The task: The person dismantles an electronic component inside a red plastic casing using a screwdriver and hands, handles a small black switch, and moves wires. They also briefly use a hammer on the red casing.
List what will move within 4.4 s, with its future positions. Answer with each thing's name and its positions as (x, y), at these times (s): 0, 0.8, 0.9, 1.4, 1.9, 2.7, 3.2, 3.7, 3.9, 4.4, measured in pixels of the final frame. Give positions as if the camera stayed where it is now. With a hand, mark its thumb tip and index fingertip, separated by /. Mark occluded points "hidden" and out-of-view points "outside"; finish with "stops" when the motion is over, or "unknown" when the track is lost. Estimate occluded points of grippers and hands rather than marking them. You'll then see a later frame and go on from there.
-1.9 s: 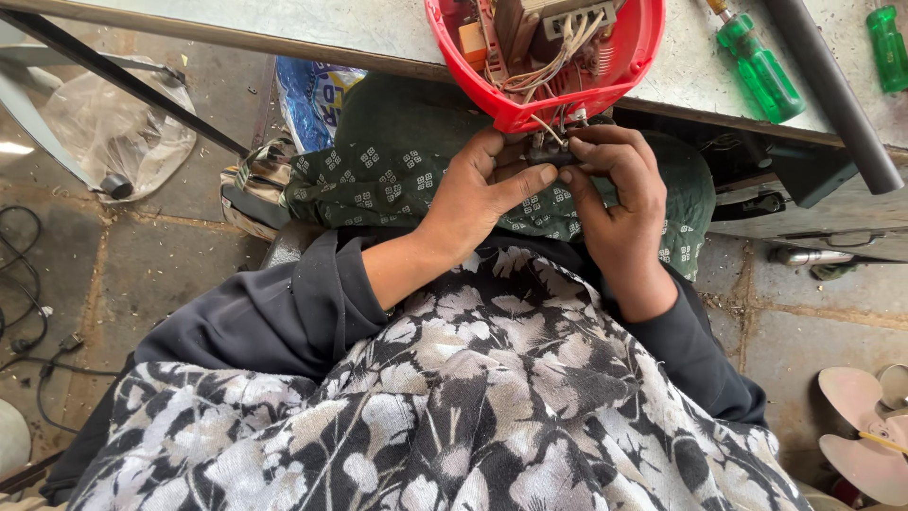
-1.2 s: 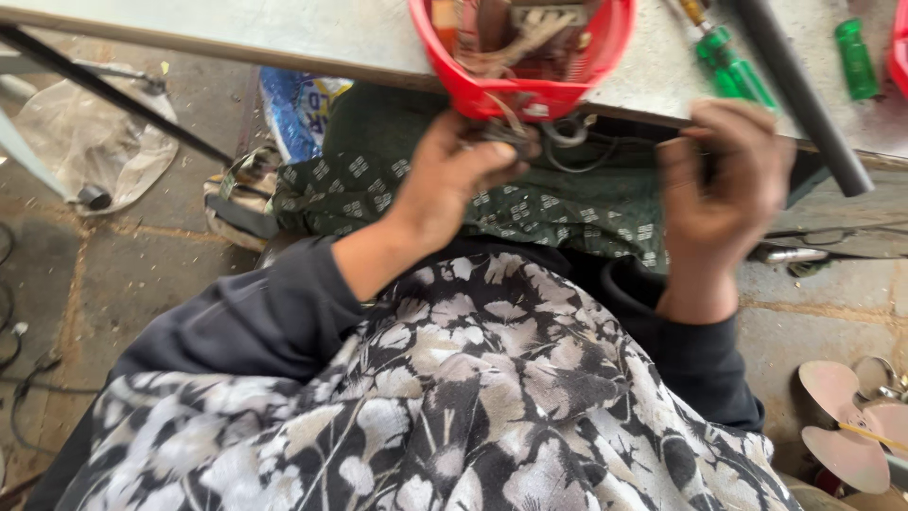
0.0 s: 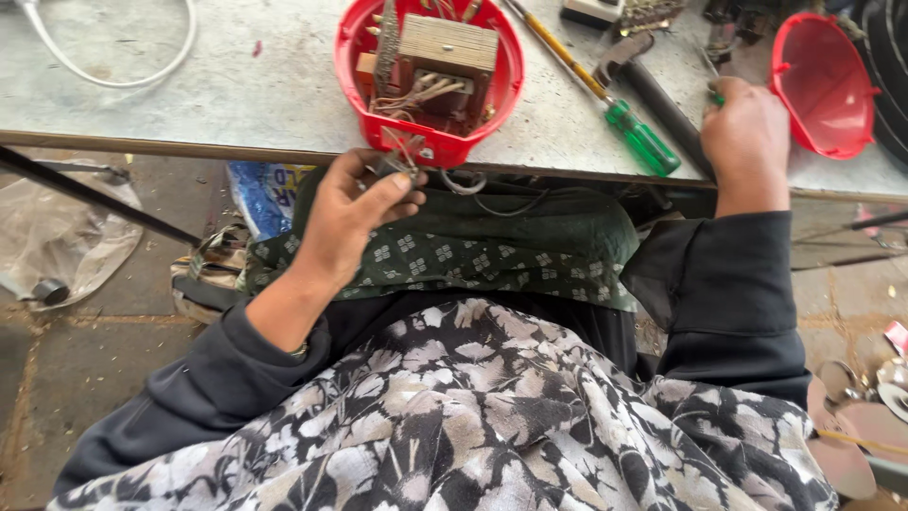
small black switch: (396, 170) (424, 164) (424, 164) (424, 172) (423, 166) (419, 162) (424, 163) (428, 159) (423, 160) (437, 176)
small green-handled screwdriver: (715, 94) (463, 179) (458, 181) (460, 209) (454, 226) (447, 237) (460, 222) (462, 220) (463, 226) (470, 222)
left hand: (399, 176)/(395, 162) (423, 174)/(424, 150) (431, 177)/(425, 150) (448, 182)/(422, 167) (444, 181)/(423, 159) (441, 176)/(422, 154) (446, 170)/(425, 151) (461, 172)/(413, 112) (451, 165)/(420, 133) (404, 149)/(458, 196)
right hand: (707, 96)/(710, 73) (511, 206)/(499, 170) (508, 209)/(497, 174) (488, 213)/(487, 213) (486, 225)/(474, 233) (469, 211)/(459, 217) (468, 217)/(473, 208) (471, 213)/(474, 202) (470, 215)/(475, 203) (481, 213)/(489, 194)

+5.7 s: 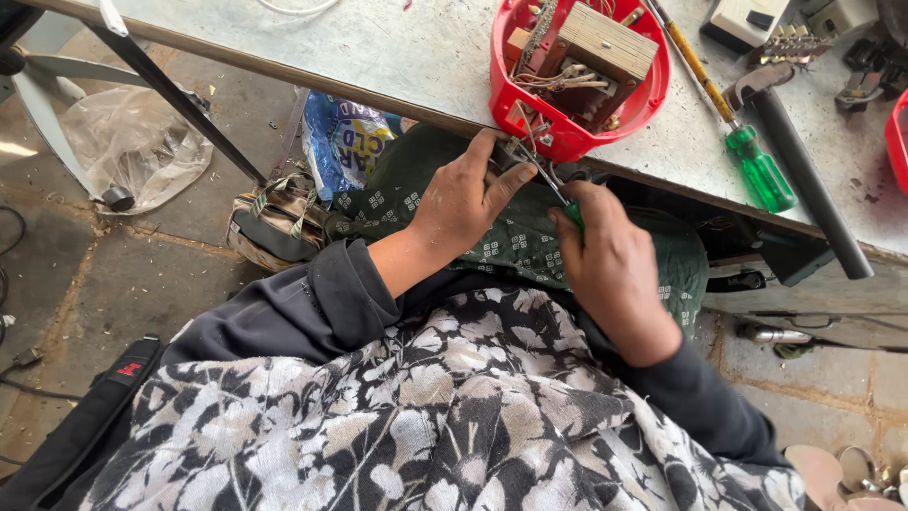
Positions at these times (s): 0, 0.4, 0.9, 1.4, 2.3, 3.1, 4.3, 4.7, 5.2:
small black switch: (506, 155) (505, 155) (508, 156) (524, 171) (495, 172) (506, 168) (509, 145) stops
small green-handled screwdriver: (570, 212) (557, 220) (569, 217) (536, 218) (569, 236) (559, 205) (551, 159) (539, 157) (562, 174)
left hand: (533, 174)/(507, 144) (527, 162)/(513, 153) (531, 167)/(513, 156) (495, 139)/(528, 189) (508, 190)/(497, 158) (511, 168)/(517, 157) (537, 164)/(515, 124) (527, 163)/(513, 122) (519, 163)/(502, 127)
right hand: (555, 212)/(569, 186) (545, 225)/(557, 204) (555, 219)/(567, 205) (525, 217)/(539, 195) (558, 240)/(562, 208) (543, 207)/(563, 191) (559, 217)/(552, 163) (557, 212)/(544, 162) (579, 181)/(555, 156)

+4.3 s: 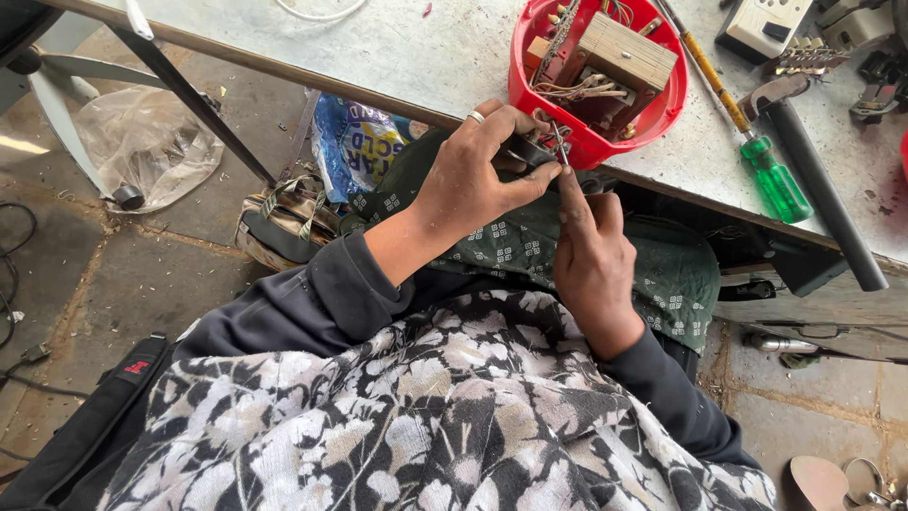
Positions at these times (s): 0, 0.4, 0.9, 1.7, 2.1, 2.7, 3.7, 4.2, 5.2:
small black switch: (526, 150) (521, 152) (522, 151) (514, 145) (519, 149) (523, 148) (521, 162) (511, 154) (505, 154)
small green-handled screwdriver: (566, 165) (556, 163) (576, 179) (567, 181) (573, 203) (556, 202) (550, 173) (529, 165) (578, 231)
left hand: (554, 169)/(533, 131) (544, 168)/(530, 129) (535, 168)/(520, 133) (531, 168)/(512, 125) (534, 177)/(537, 120) (534, 172)/(540, 135) (534, 187)/(541, 137) (516, 172)/(509, 131) (505, 150)/(503, 129)
right hand: (572, 221)/(568, 169) (573, 215)/(560, 168) (594, 186)/(570, 161) (567, 191)/(580, 194) (558, 207)/(569, 191) (568, 205)/(551, 220) (563, 216)/(561, 142) (532, 180)/(520, 138) (573, 199)/(547, 181)

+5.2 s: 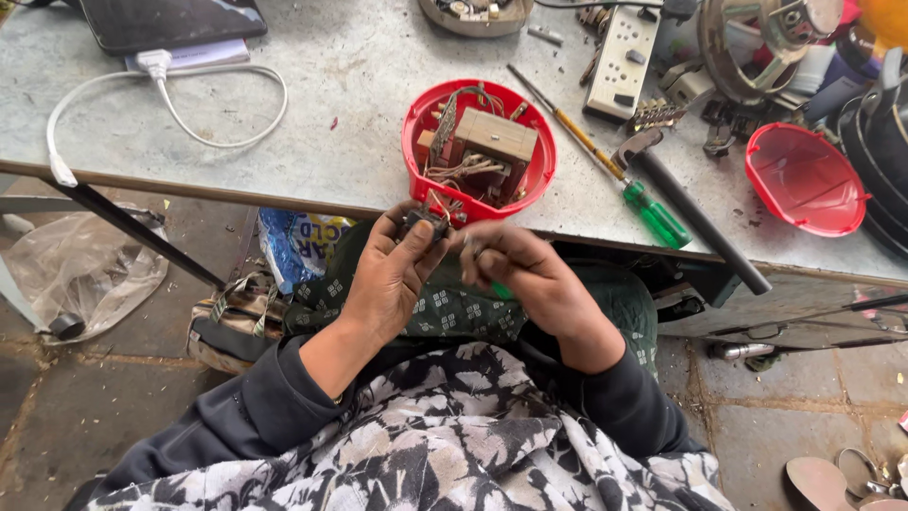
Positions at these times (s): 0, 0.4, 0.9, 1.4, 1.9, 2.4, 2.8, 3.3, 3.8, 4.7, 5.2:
red plastic casing with transformer: (478, 152) (479, 147) (484, 143) (456, 208) stops
small black switch: (424, 227) (438, 229) (459, 302) (450, 266) (468, 293) (469, 317) (481, 327) (488, 333) (489, 317) (469, 320) (473, 313)
small green-handled screwdriver: (497, 287) (512, 281) (532, 273) (552, 266) (531, 321) (525, 337) (518, 352) (524, 363) (523, 353) (521, 336) (502, 340)
left hand: (421, 225)/(420, 205) (454, 248)/(439, 213) (494, 308)/(475, 291) (459, 280)/(465, 238) (466, 296)/(483, 264) (460, 293)/(485, 287) (464, 288)/(494, 300) (478, 305)/(513, 316) (473, 302)/(501, 304) (455, 300)/(475, 303) (455, 302)/(474, 296)
right hand: (487, 259)/(459, 247) (492, 216)/(503, 176) (487, 198)/(502, 183) (509, 249)/(511, 226) (486, 318)/(487, 288) (482, 332)/(486, 306) (487, 349)/(493, 307) (493, 351)/(505, 312) (496, 338)/(504, 320) (473, 331)/(481, 312) (482, 305)/(483, 296)

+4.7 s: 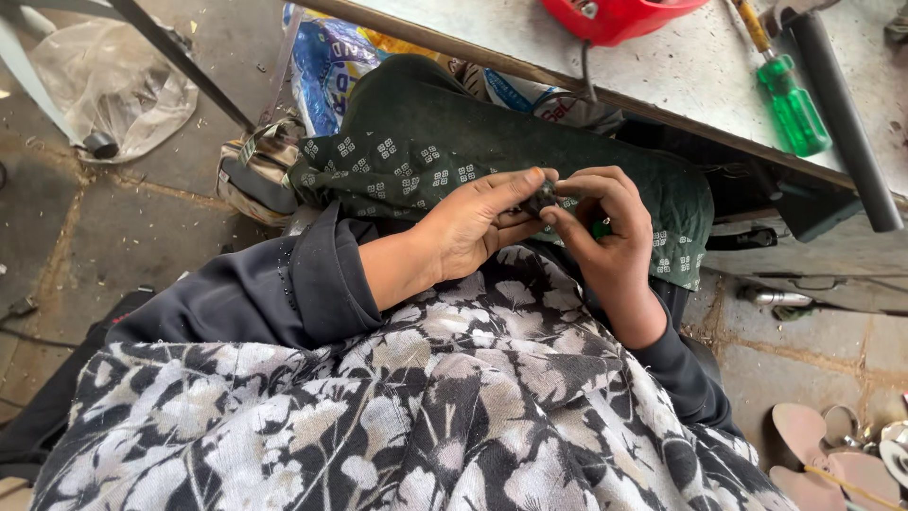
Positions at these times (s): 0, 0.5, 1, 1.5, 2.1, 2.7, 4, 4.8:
small black switch: (542, 199) (549, 192) (543, 186) (582, 175) (566, 182) (561, 202) (530, 218) (535, 218)
small green-handled screwdriver: (602, 227) (576, 228) (594, 217) (582, 234) (581, 237) (580, 249) (563, 273) (585, 260)
left hand: (531, 172)/(552, 181) (530, 175)/(552, 173) (526, 165)/(542, 185) (511, 180)/(546, 174) outside (533, 192)/(554, 162) (527, 203)/(521, 203) (522, 202)/(505, 213)
right hand: (544, 212)/(560, 192) (562, 184)/(565, 173) (548, 197)/(555, 166) (610, 171)/(588, 146) (589, 180)/(575, 156) (587, 202)/(588, 195) (530, 236)/(548, 219) (521, 244)/(558, 217)

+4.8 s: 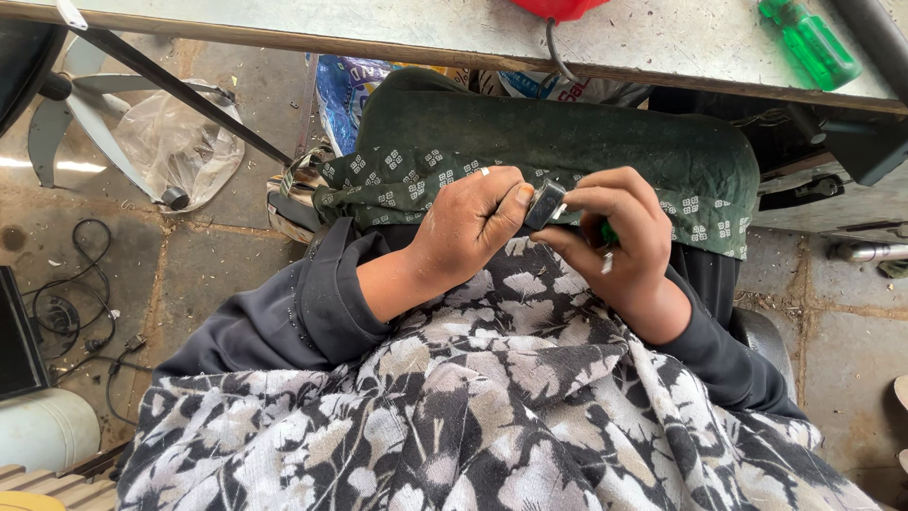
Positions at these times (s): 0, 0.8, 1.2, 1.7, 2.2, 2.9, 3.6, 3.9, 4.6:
small black switch: (545, 204) (537, 192) (541, 198) (547, 201) (554, 194) (545, 193) (540, 179) (526, 186) (541, 184)
small green-handled screwdriver: (609, 241) (625, 239) (619, 240) (602, 258) (623, 229) (581, 242) (574, 237) (577, 225) (574, 236)
left hand: (525, 191)/(512, 204) (511, 164)/(503, 211) (514, 173)/(509, 219) (524, 179)/(538, 213) (523, 183)/(529, 194) (533, 189)/(544, 152) (533, 189)/(540, 163) (522, 177)/(528, 160) (540, 205)/(550, 163)
right hand: (535, 235)/(570, 199) (564, 210)/(577, 182) (543, 247)/(582, 186) (557, 220)/(569, 198) (569, 207)/(582, 189) (576, 179)/(561, 178) (554, 182)/(548, 174) (560, 173)/(536, 172) (562, 187)/(558, 179)

